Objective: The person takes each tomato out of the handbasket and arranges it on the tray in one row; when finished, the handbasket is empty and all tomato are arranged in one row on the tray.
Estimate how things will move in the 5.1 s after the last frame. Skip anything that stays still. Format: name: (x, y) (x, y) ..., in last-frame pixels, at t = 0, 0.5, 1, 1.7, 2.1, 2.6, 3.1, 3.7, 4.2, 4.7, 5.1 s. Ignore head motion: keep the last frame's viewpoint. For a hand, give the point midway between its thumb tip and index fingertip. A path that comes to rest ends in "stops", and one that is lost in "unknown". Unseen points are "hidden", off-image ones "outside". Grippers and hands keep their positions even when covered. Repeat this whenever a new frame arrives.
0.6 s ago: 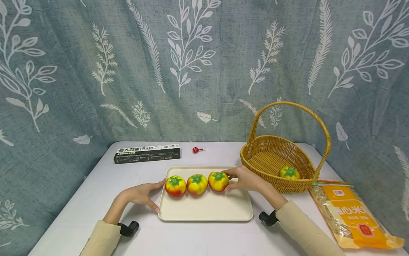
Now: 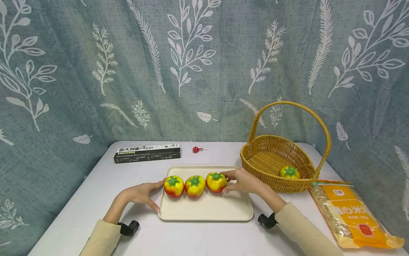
right hand: (226, 181) (226, 179) (225, 179) (231, 174) (238, 170) (253, 165) (266, 162) (279, 167) (284, 170) (287, 172) (288, 171)

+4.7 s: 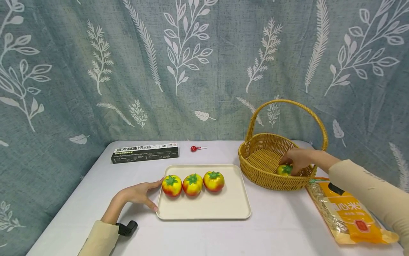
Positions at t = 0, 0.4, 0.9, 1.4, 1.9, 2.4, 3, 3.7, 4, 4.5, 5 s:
yellow-red tomato: (286, 171) (286, 171) (285, 169) (278, 164) (271, 160) (265, 158) (250, 165) (239, 177) (238, 181) (235, 184) (234, 182)
right hand: (285, 170) (285, 169) (284, 168) (279, 160) (274, 155) (269, 154) (254, 161) (243, 173) (242, 177) stops

